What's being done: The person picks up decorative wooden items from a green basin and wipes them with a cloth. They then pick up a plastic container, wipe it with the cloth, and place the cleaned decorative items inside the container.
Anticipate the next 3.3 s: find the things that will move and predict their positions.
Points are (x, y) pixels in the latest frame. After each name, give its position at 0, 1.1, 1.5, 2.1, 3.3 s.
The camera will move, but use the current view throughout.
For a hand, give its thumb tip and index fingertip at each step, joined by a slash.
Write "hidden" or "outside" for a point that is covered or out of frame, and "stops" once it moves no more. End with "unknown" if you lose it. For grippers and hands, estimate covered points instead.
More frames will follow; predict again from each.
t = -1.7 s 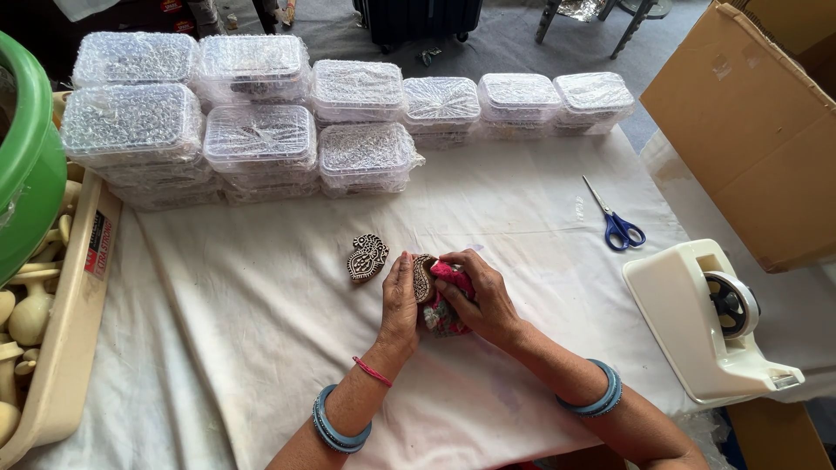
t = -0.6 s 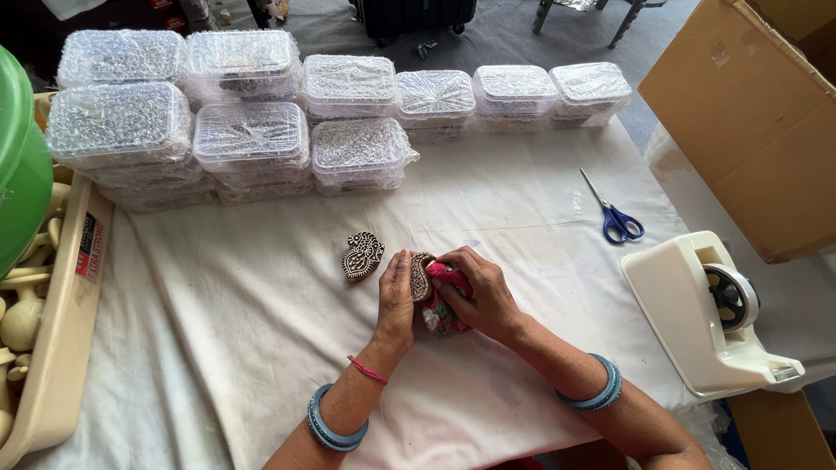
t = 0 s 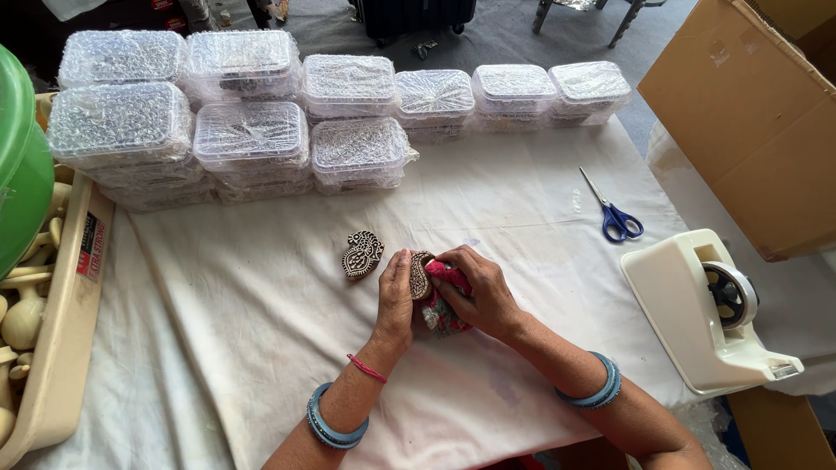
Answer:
light carved wooden paisley block: (419, 275) (421, 276) (410, 267) (346, 247) (331, 263)
red and green patterned cloth: (444, 292) (443, 291) (432, 286) (484, 259) (540, 241)
left hand: (403, 253)/(422, 255) (402, 253)/(424, 256) (392, 253)/(412, 240) (377, 257)/(336, 217) (362, 287)/(327, 232)
right hand: (436, 282)/(437, 259) (440, 282)/(439, 261) (423, 297)/(425, 265) (476, 239)/(484, 224) (537, 214)/(548, 201)

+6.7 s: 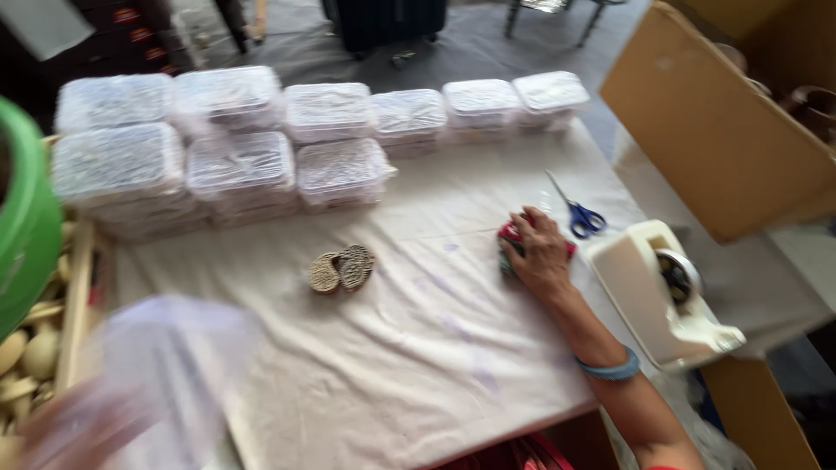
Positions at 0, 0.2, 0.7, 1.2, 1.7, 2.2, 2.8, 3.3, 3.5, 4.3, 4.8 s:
red and green patterned cloth: (519, 244) (522, 232) (516, 227) (431, 270) (433, 238) (426, 227) (429, 245) (449, 219) (423, 247) (450, 229) (464, 221)
clear plastic container with hinged lid: hidden (400, 272) (429, 267) (427, 258) (418, 275) (420, 273) (416, 278) (424, 268) (414, 267) (405, 258) (419, 261)
right hand: (502, 244)/(516, 213) (496, 252)/(517, 210) (505, 233)/(511, 215) (419, 301)/(408, 282) (415, 266)/(401, 245) (423, 247)/(421, 222) (410, 277)/(405, 250) (442, 222)/(441, 211) (424, 252)/(423, 234) (444, 223)/(438, 213) (465, 218)/(457, 209)

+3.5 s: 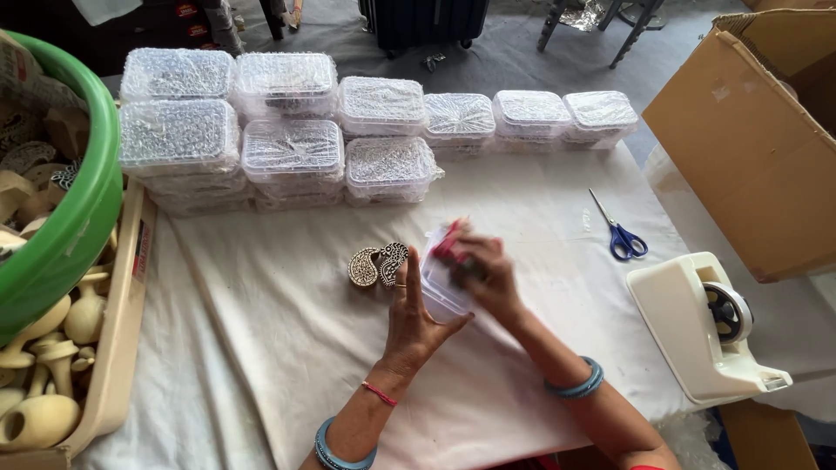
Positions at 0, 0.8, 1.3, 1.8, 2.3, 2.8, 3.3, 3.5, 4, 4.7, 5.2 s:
red and green patterned cloth: (458, 256) (485, 240) (502, 234) (437, 305) (482, 255) (492, 259) (475, 261) (465, 271) (472, 264) (487, 266) (481, 261)
clear plastic container with hinged lid: (448, 275) (441, 265) (452, 270) (409, 252) (431, 282) (440, 270) (434, 282) (432, 290) (448, 295) (457, 300) (445, 292)
left hand: (472, 319)/(406, 249) (470, 314)/(399, 246) (423, 277)/(436, 269) (382, 268)/(398, 256) (407, 276)/(413, 264) (418, 279)/(409, 250) (447, 299)/(423, 262) (451, 303)/(428, 264) (449, 310)/(443, 274) (446, 317)/(448, 281) (454, 304)/(429, 265)
right hand: (460, 261)/(460, 242) (482, 234)/(473, 223) (504, 231)/(495, 221) (428, 315)/(435, 288) (473, 255)/(477, 232) (480, 243)/(473, 232) (473, 253)/(475, 237) (458, 278)/(457, 260) (469, 265)/(463, 250) (474, 256)/(471, 244) (475, 247)/(469, 247)

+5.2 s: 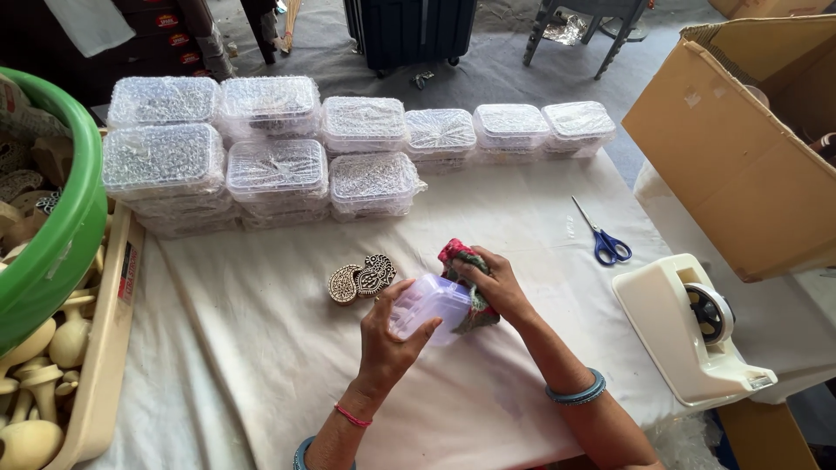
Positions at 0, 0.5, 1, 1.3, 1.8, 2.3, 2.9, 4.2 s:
red and green patterned cloth: (468, 275) (462, 273) (459, 296) (464, 278) (454, 289) (459, 286) (443, 297) (492, 296)
clear plastic container with hinged lid: (432, 308) (439, 316) (432, 320) (440, 306) (432, 304) (425, 301) (414, 308) (419, 308)
left hand: (439, 320)/(413, 282) (447, 329)/(417, 282) (450, 326)/(409, 278) (450, 324)/(421, 276) (448, 331)/(438, 308) (417, 299)/(414, 296) (402, 297)/(406, 297) (393, 289)/(405, 290)
right hand: (460, 262)/(455, 262) (455, 266)/(450, 258) (454, 312)/(452, 281) (461, 298)/(457, 271) (427, 338)/(414, 320) (466, 278)/(463, 250) (425, 339)/(418, 307) (457, 280)/(459, 253)

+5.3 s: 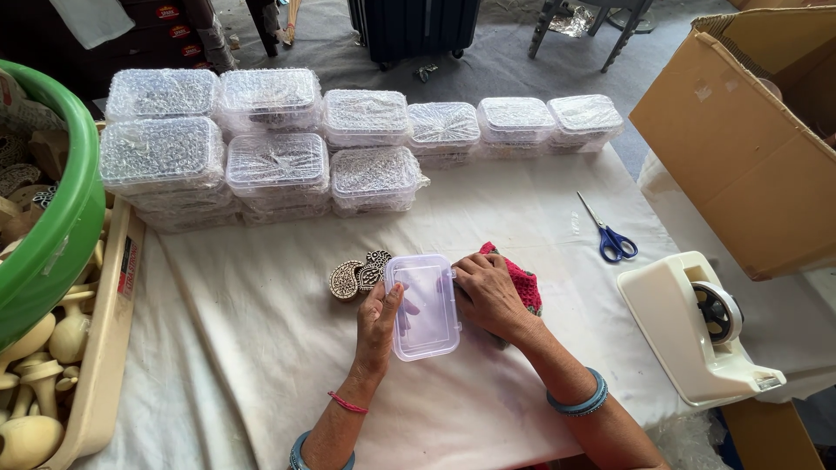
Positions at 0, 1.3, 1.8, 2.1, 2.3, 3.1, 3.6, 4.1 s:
clear plastic container with hinged lid: (422, 307) (409, 296) (426, 298) (429, 290) (430, 285) (423, 276) stops
left hand: (398, 285)/(408, 292) (371, 280)/(393, 277) (441, 309)/(374, 259) (454, 319)/(389, 264) (470, 343)/(435, 281) (430, 299)/(415, 276) (420, 298)/(415, 278) (398, 287)/(391, 272)
right hand: (455, 289)/(450, 274) (445, 279)/(444, 268) (452, 280)/(456, 283) (456, 276)/(460, 283) (459, 275)/(467, 284) (450, 271)/(459, 291) (440, 281)/(443, 282) (445, 282)/(457, 292)

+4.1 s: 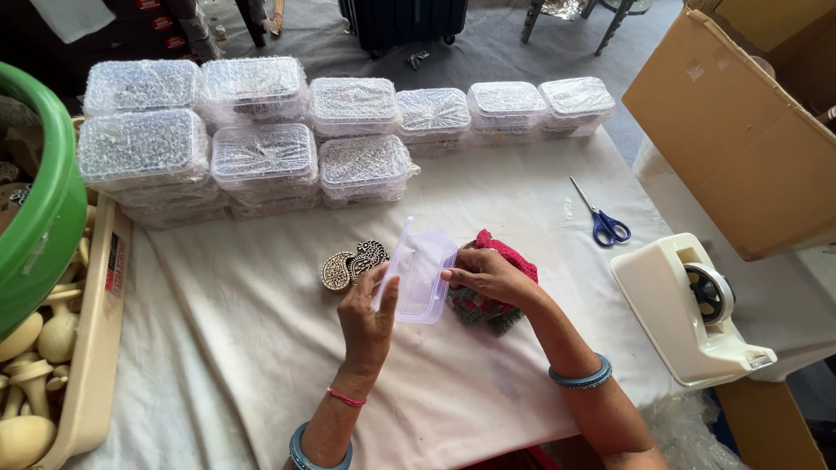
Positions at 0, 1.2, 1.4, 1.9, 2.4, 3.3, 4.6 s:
red and green patterned cloth: (496, 281) (496, 281) (496, 281) (499, 276) (438, 305) (442, 279) (433, 276)
clear plastic container with hinged lid: (418, 273) (415, 267) (412, 268) (407, 288) (409, 295) (414, 288) (413, 281)
left hand: (395, 278)/(388, 264) (378, 273)/(377, 269) (374, 273)/(377, 267) (370, 277)/(375, 261) (373, 278)/(386, 261) (390, 275)/(401, 272) (390, 278)/(397, 274)
right hand: (444, 273)/(455, 282) (452, 262)/(460, 271) (452, 263)/(461, 275) (513, 278)/(499, 250) (413, 327)/(396, 295) (429, 293)/(420, 258) (429, 307)/(411, 274)

